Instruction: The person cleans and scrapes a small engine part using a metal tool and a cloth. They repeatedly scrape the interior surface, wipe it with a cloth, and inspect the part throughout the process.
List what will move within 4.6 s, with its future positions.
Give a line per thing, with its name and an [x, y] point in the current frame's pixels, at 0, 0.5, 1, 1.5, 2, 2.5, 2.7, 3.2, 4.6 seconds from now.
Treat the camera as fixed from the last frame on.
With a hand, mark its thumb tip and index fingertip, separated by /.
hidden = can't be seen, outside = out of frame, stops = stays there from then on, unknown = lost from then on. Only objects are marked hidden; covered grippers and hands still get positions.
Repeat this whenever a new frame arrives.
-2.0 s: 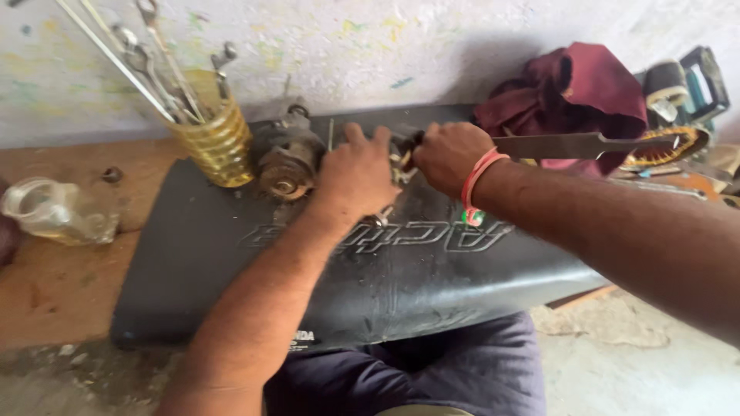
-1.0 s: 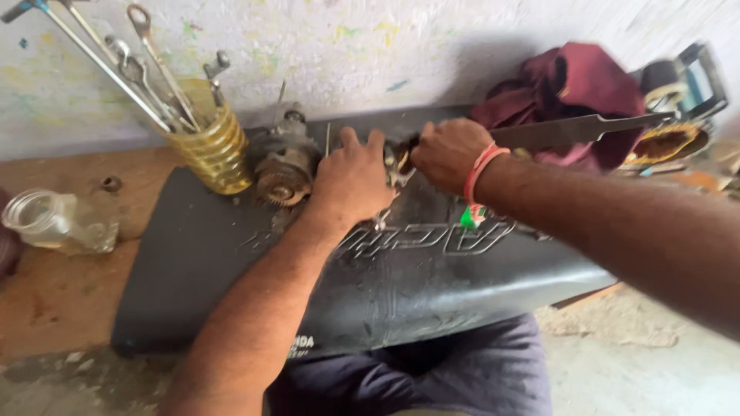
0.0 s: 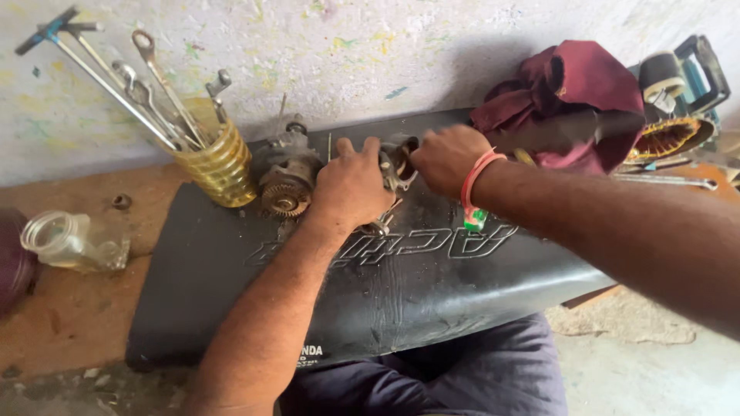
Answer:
long flat metal file: [548, 131] [537, 151] [539, 153] [541, 154] [543, 156] [532, 154] stops
cast metal pump housing: [391, 168] [385, 166] [386, 171] [385, 169] [392, 134] [384, 141] [435, 108] [493, 78] [462, 95]
motor rotor with brass impeller: [288, 178] [288, 178] [288, 178] [288, 178] [288, 178] [288, 178] [288, 178] [294, 175] [378, 137]
left hand: [383, 193]/[363, 146] [380, 190]/[355, 149] [385, 202]/[360, 152] [392, 206]/[371, 149] [397, 171]/[424, 157] [390, 155]/[437, 141] [433, 126]/[481, 104] [296, 147]/[276, 136] [378, 129]/[378, 98]
right hand: [427, 170]/[417, 170] [410, 174]/[397, 169] [453, 139]/[436, 119] [468, 129]/[448, 104] [477, 121]/[479, 100] [456, 136]/[465, 90] [430, 181]/[426, 104] [436, 153]/[455, 105] [419, 156]/[430, 110]

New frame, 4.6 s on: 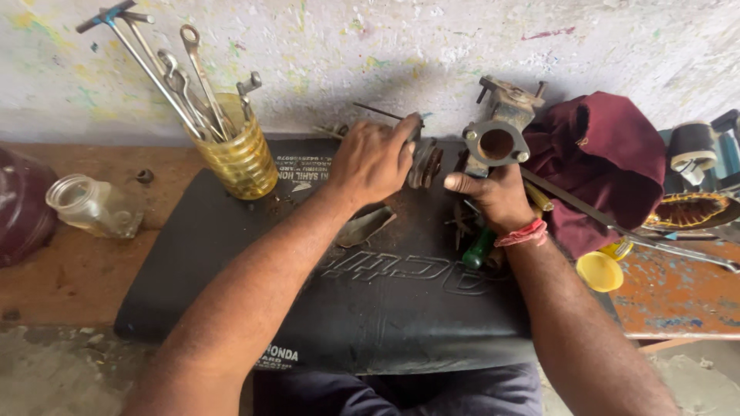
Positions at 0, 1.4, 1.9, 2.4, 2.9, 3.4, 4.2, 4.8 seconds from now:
cast metal pump housing: [502, 129] [458, 137] [455, 139] [452, 138] [452, 137] [455, 136] [473, 144] [458, 134]
motor rotor with brass impeller: [407, 159] [384, 143] [391, 144] [390, 144] [393, 144] [394, 143] [400, 148] [401, 145]
left hand: [411, 150]/[417, 119] [411, 163]/[405, 129] [410, 163]/[405, 126] [408, 162]/[403, 122] [410, 160]/[405, 122] stops
right hand: [447, 183]/[467, 139] [422, 200]/[441, 139] [420, 198]/[442, 140] [418, 198]/[441, 139] [418, 196]/[439, 138] [418, 194]/[438, 141] [427, 196]/[451, 146] [421, 190]/[442, 141]

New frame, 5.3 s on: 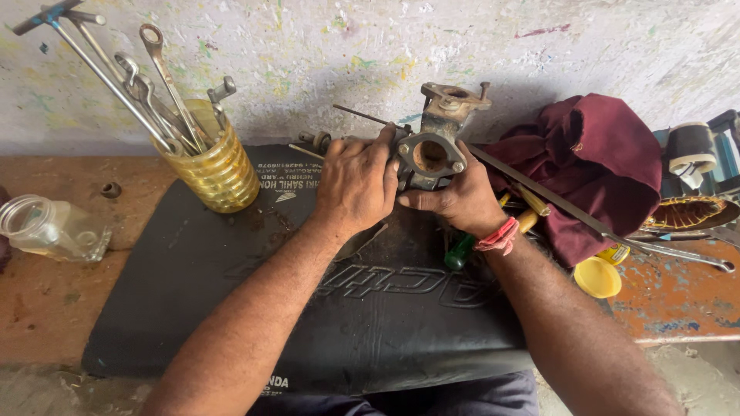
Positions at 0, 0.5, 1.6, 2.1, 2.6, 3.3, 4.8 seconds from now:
cast metal pump housing: [441, 138] [461, 131] [482, 140] [462, 154] [428, 156] [424, 151] [440, 118]
motor rotor with brass impeller: [379, 151] [385, 155] [336, 156] [327, 154] stops
left hand: [392, 165]/[386, 129] [397, 160]/[378, 149] [360, 131]/[346, 118] [429, 182]/[426, 166] [412, 190]/[407, 180] [413, 183]/[402, 163] [427, 153]/[413, 126]
right hand: [401, 203]/[421, 145] [431, 190]/[445, 139] [504, 177]/[447, 148] [473, 193]/[449, 158] [442, 201]/[433, 180] [441, 186]/[445, 167] [443, 182]/[459, 132]

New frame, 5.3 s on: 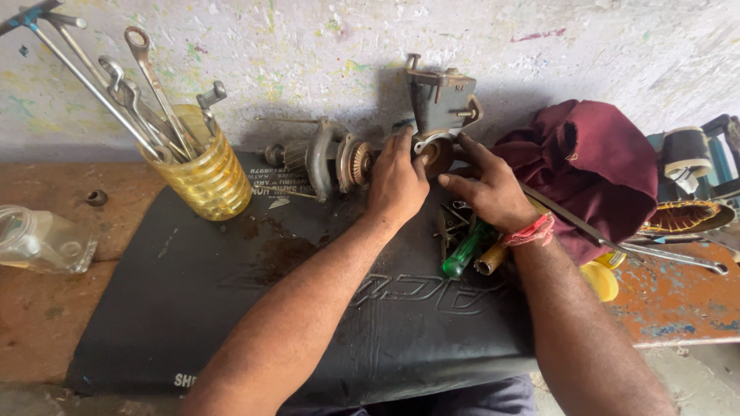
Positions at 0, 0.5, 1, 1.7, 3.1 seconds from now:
right hand: [444, 181]/[459, 134] [447, 180]/[461, 133] [448, 183]/[460, 135] [448, 181]/[457, 137] [488, 157]/[495, 147]

